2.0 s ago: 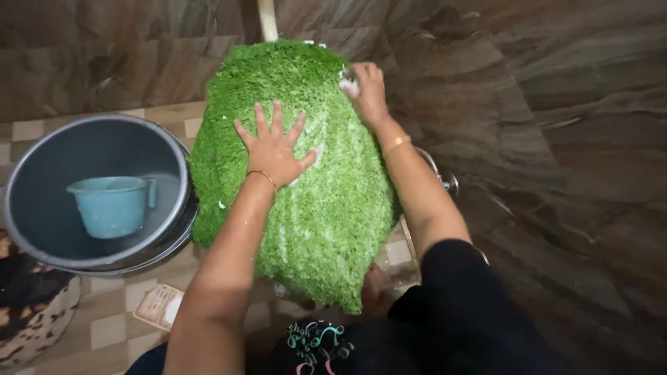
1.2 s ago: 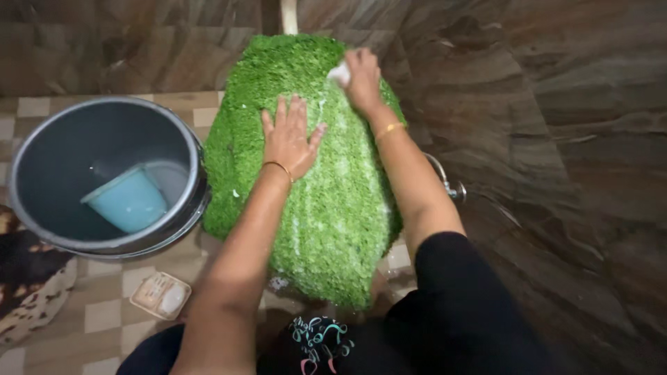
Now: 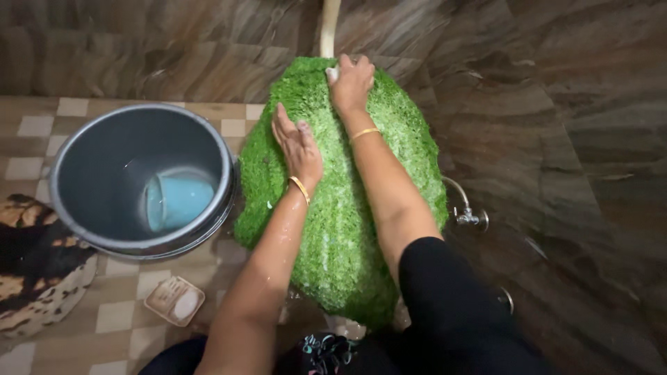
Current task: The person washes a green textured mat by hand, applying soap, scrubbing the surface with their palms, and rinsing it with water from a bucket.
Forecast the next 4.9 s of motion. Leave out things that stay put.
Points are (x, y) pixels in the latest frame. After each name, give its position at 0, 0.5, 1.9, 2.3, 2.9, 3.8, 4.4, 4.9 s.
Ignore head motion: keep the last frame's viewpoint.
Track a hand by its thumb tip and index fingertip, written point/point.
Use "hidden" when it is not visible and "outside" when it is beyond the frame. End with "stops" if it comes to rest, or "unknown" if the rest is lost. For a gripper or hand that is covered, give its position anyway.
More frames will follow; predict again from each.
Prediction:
white soap bar: (333, 75) (298, 156) (285, 119) (265, 105) (288, 159) (320, 72) (311, 105) (304, 134)
light blue plastic mug: (177, 201) (177, 201) (203, 89) (220, 62) (171, 186) stops
left hand: (300, 122)/(276, 104) (278, 119)/(277, 114) (173, 55)/(169, 49) (184, 40)/(183, 32) (262, 137)/(241, 123) (319, 167)/(274, 141) (316, 167)/(270, 141) (303, 160)/(273, 138)
right hand: (321, 75)/(327, 71) (304, 141)/(307, 139) (278, 120)/(281, 115) (263, 116)/(267, 110) (288, 160)/(287, 161) (313, 61)/(315, 66) (321, 81)/(323, 86) (307, 136)/(308, 135)

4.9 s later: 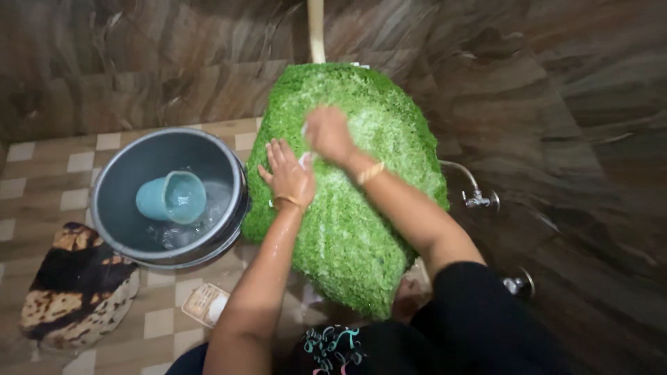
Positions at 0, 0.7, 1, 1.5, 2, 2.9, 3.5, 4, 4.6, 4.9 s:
white soap bar: (310, 131) (384, 148) (367, 120) (372, 72) (407, 182) (402, 127) (450, 183) (390, 88) (373, 115) (333, 152)
left hand: (311, 156)/(280, 139) (331, 164)/(304, 134) (351, 139)/(354, 111) (356, 130)/(362, 105) (370, 140)/(373, 113) (376, 147)/(372, 112) (376, 139)/(369, 106) (358, 122)/(365, 105) (362, 140)/(356, 116) (347, 180)/(285, 137)
right hand: (313, 133)/(314, 132) (373, 154)/(377, 143) (368, 123)/(371, 116) (370, 77)/(374, 61) (402, 190)/(400, 169) (399, 137)/(399, 117) (445, 189)/(445, 170) (392, 95)/(390, 77) (372, 122)/(372, 101) (341, 152)/(332, 138)

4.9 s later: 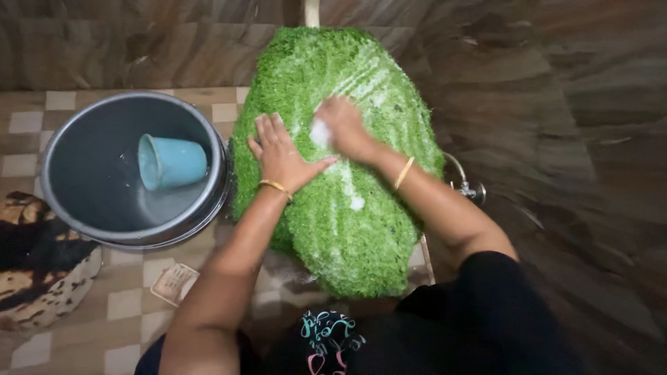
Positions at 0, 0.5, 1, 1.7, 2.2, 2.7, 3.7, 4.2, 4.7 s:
white soap bar: (321, 131) (271, 105) (279, 55) (312, 69) (305, 113) (348, 58) (374, 197) (356, 172) (371, 171)
left hand: (335, 161)/(271, 112) (333, 162)/(274, 114) (334, 160)/(274, 115) (334, 160)/(276, 113) (338, 159)/(281, 112) (315, 131)/(284, 105) (305, 144)/(293, 104) (343, 87)/(336, 51) (375, 151)/(387, 138)
right hand: (329, 132)/(320, 117) (280, 89)/(275, 80) (285, 56)/(282, 44) (315, 71)/(311, 62) (319, 119)/(300, 113) (345, 57)/(351, 43) (372, 198)/(369, 178) (358, 178)/(354, 166) (372, 171)/(375, 154)

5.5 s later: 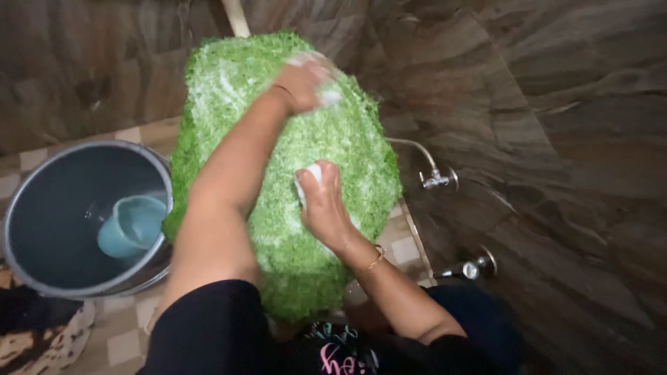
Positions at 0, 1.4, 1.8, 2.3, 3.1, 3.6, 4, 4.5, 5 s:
white soap bar: (308, 179) (319, 182) (319, 178) (311, 183) (318, 181) (318, 189) (268, 226) (269, 238) (277, 245)
left hand: (336, 101)/(335, 78) (310, 156)/(320, 121) (274, 213)/(259, 167) (260, 130)/(237, 94) (273, 122)/(264, 89) (302, 144)/(316, 128) (317, 180)/(337, 149) (309, 93)/(310, 66) (345, 131)/(357, 110)
right hand: (314, 196)/(299, 175) (322, 196)/(310, 171) (322, 195)/(311, 172) (317, 199)/(302, 182) (322, 193)/(312, 172) (322, 198)/(314, 173) (285, 241)/(262, 234) (273, 246)/(256, 234) (283, 247)/(261, 234)

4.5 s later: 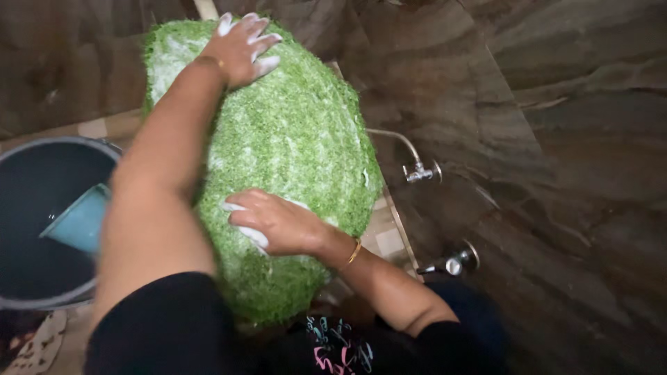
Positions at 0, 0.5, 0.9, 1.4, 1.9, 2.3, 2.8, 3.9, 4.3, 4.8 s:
white soap bar: (248, 226) (256, 233) (260, 222) (263, 231) (290, 167) (319, 148) (303, 153) (305, 183) (277, 185) (219, 254)
left hand: (281, 66)/(280, 36) (323, 106)/(334, 83) (244, 166)/(256, 128) (231, 77)/(208, 38) (260, 142)/(265, 103) (292, 220)/(291, 174) (262, 94)/(242, 52) (294, 258)/(300, 216) (255, 82)/(236, 41) (321, 134)/(344, 109)
right hand: (253, 234)/(233, 223) (264, 234)/(239, 223) (259, 229)/(242, 210) (262, 237)/(250, 226) (269, 173)/(280, 150) (310, 140)/(312, 133) (292, 149)/(298, 136) (286, 183)/(304, 164) (267, 185)/(265, 171) (234, 267)/(214, 268)

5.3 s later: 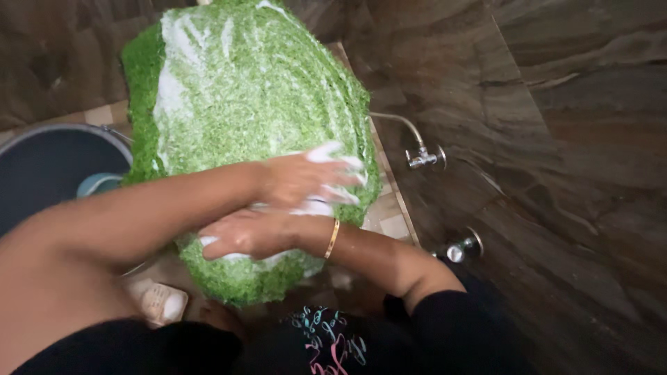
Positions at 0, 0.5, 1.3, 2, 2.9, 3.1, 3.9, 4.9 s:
white soap bar: (221, 247) (224, 252) (230, 249) (229, 246) (276, 182) (269, 205) (273, 230) (272, 116)
left hand: (313, 210)/(355, 206) (229, 83)/(221, 39) (219, 152)/(211, 106) (208, 149)/(190, 108) (280, 202)/(297, 175) (314, 117)/(321, 79) (221, 165)/(214, 131) (252, 188)/(203, 149)
right hand: (227, 259)/(202, 245) (240, 257)/(217, 264) (236, 261)/(217, 264) (249, 251)/(220, 262) (243, 197)/(255, 197) (237, 216)/(249, 223) (267, 231)/(259, 221) (271, 121)/(258, 102)

